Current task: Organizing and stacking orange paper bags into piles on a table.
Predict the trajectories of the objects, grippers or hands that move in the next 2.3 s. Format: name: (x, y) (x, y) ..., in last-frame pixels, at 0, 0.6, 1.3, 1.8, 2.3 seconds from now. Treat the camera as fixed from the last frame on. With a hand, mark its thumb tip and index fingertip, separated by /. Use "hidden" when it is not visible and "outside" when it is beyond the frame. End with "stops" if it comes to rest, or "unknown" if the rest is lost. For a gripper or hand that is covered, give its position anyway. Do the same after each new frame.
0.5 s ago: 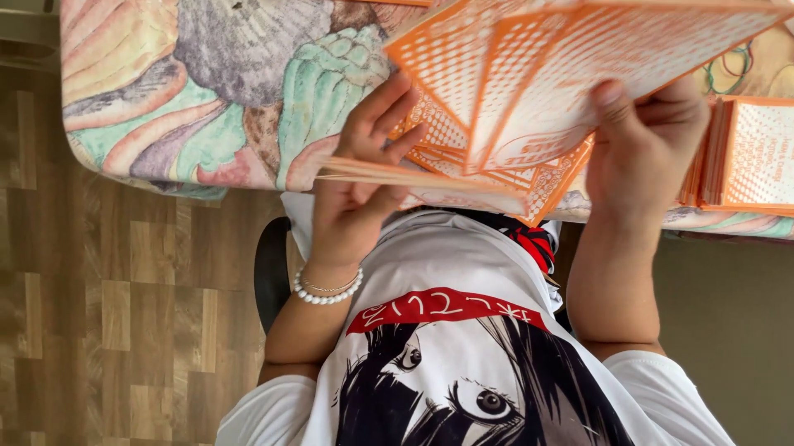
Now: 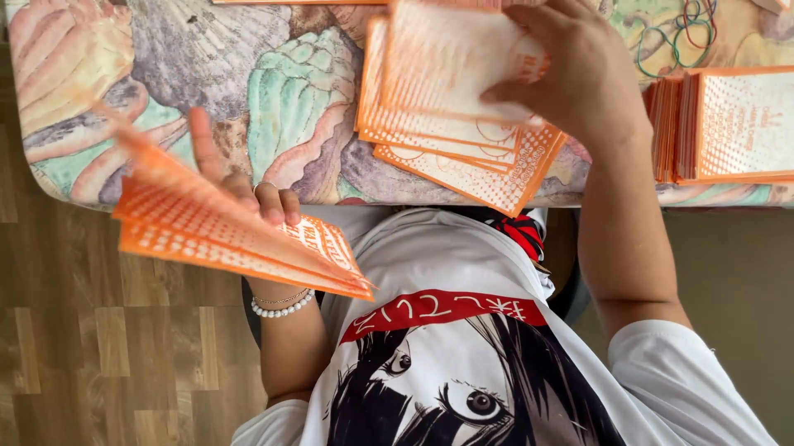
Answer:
bunch of orange paper bags: (236, 229) (280, 219) (311, 227) (294, 245) (290, 237)
bunch of orange paper bags: (462, 72) (502, 63) (449, 101) hidden hidden
left hand: (170, 210)/(196, 125) (275, 213)/(291, 202) (329, 227)/(326, 224) (295, 247)/(279, 164) (289, 236)/(294, 219)
right hand: (488, 105)/(511, 9) (533, 76)/(567, 41) (447, 199)/(460, 66) (504, 71)/(547, 43) (514, 43)/(557, 22)

